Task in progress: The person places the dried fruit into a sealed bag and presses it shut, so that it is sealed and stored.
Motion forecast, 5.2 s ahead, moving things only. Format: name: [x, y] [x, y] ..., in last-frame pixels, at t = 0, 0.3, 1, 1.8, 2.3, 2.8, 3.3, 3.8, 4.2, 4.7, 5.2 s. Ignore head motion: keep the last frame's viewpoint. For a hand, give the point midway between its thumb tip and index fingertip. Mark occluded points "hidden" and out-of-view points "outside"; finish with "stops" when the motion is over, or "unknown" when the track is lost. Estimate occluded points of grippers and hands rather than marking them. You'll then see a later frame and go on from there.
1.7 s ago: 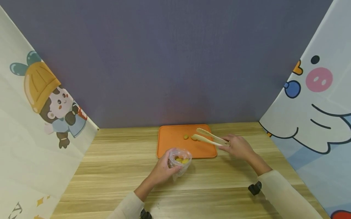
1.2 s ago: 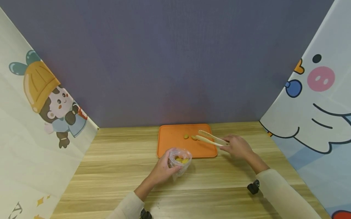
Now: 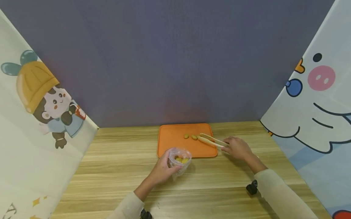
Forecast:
cream plastic tongs: [224, 145] [224, 145] [224, 145] [223, 143] [221, 143] [219, 145] [218, 149] [217, 152] [217, 151] [219, 146] [218, 143]
yellow dried fruit piece: [200, 136] [199, 136] [199, 135] [194, 134] [191, 134] [187, 137] [184, 143] [182, 147] hidden hidden hidden
right hand: [225, 147] [225, 147] [225, 146] [224, 145] [222, 146] [220, 148] [218, 152] [216, 155] [216, 152] [218, 148] [219, 146]

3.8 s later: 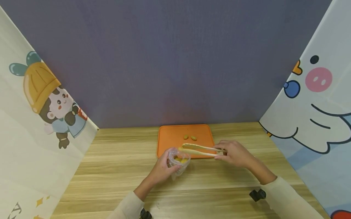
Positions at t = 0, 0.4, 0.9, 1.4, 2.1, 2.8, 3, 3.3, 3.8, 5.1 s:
cream plastic tongs: [217, 152] [217, 151] [218, 146] stops
right hand: [216, 155] [216, 152] [218, 148] stops

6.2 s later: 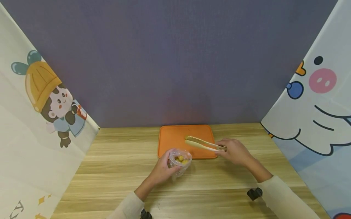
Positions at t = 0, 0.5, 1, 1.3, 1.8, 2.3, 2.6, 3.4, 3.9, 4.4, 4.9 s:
cream plastic tongs: [217, 148] [216, 150] [214, 153] [212, 156] [213, 154] [212, 149] [210, 147] stops
yellow dried fruit piece: [188, 139] [185, 141] [181, 147] [179, 150] hidden hidden hidden hidden hidden hidden hidden
right hand: [217, 150] [215, 153] [213, 157] [211, 159] [211, 155] [212, 150] [209, 149] [209, 146] stops

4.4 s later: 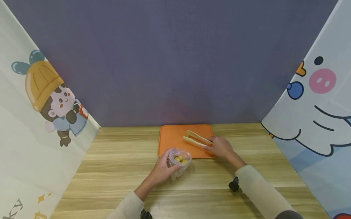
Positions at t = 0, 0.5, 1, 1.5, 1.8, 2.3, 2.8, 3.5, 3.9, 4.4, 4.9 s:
cream plastic tongs: [210, 145] [210, 145] [210, 145] [210, 145] [211, 144] [213, 145] [214, 147] [215, 152] [214, 155] [213, 156] [215, 152]
yellow dried fruit piece: [187, 136] [187, 136] [187, 135] [188, 135] [188, 135] [188, 135] [187, 138] [185, 144] [182, 149] hidden hidden
right hand: [207, 146] [207, 146] [209, 146] [209, 147] [210, 148] [213, 147] [215, 150] [215, 155] [213, 158] [211, 159] [215, 155]

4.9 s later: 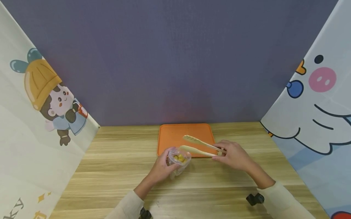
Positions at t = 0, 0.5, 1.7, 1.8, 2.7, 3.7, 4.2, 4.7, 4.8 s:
cream plastic tongs: [214, 151] [222, 145] [256, 152] [259, 153] [260, 156] stops
right hand: [214, 154] [224, 148] [258, 151] [261, 152] [265, 156] [264, 157] [264, 151] [239, 145] [233, 145]

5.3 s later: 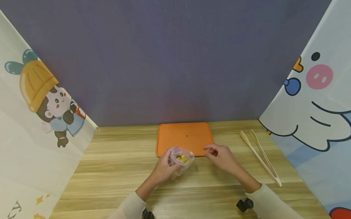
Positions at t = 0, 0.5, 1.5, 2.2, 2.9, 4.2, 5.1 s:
clear zip bag: [182, 161] [182, 161] [182, 162] [189, 159] [190, 158] [194, 150] [202, 151]
left hand: [181, 156] [182, 156] [182, 157] [180, 157] [179, 162] [175, 169] [180, 162]
right hand: [205, 153] [190, 164] [189, 164] [196, 155] [201, 151] [217, 135] [210, 138]

